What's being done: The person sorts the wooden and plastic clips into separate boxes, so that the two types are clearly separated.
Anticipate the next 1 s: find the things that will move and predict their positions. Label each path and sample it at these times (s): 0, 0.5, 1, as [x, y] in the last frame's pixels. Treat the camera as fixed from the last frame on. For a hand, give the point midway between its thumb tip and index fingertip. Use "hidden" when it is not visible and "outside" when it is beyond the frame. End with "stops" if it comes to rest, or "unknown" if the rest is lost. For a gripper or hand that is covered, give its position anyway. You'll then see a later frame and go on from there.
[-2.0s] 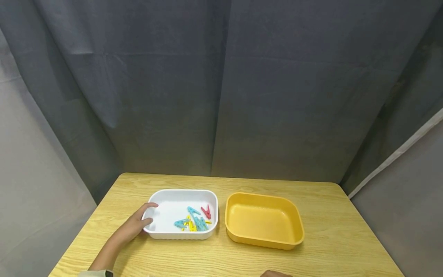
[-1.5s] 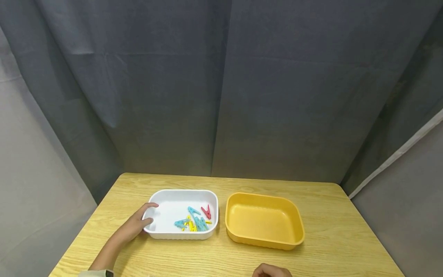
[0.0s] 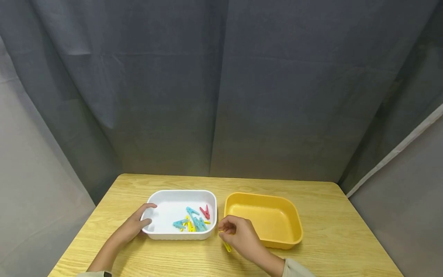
yellow plastic clothespin: [226, 244] [215, 230] hidden
right hand: [226, 229] [216, 217] unknown

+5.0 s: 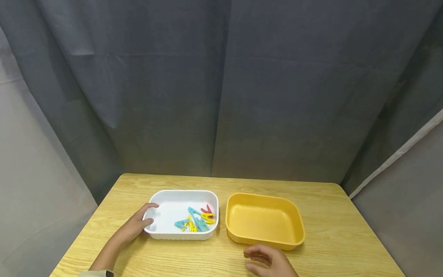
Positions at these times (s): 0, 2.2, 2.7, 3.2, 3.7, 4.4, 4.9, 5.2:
blue plastic clothespin: hidden hidden hidden hidden [271, 276] [260, 264] [250, 249] [242, 241]

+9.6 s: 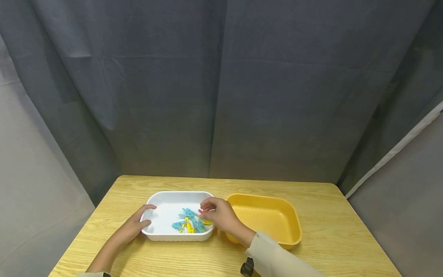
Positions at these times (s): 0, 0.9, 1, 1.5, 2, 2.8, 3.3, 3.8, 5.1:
right hand: [207, 210] [236, 209] [242, 209] [261, 212] [285, 214] [295, 222] stops

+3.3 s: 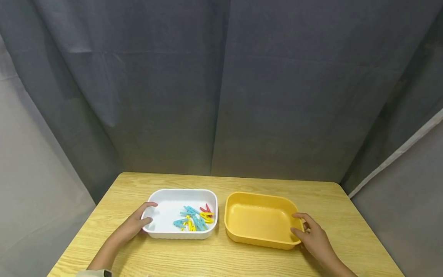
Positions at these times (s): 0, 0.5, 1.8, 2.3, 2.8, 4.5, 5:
left hand: [163, 210] [163, 209] [156, 211] [152, 231] [145, 259] outside outside

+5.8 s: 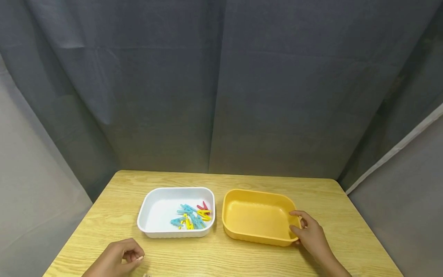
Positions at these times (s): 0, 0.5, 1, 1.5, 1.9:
small wooden clip: [139, 259] [166, 242] [190, 230] [211, 219] [223, 214]
left hand: [153, 256] [178, 241] [200, 229] [219, 219] [231, 214]

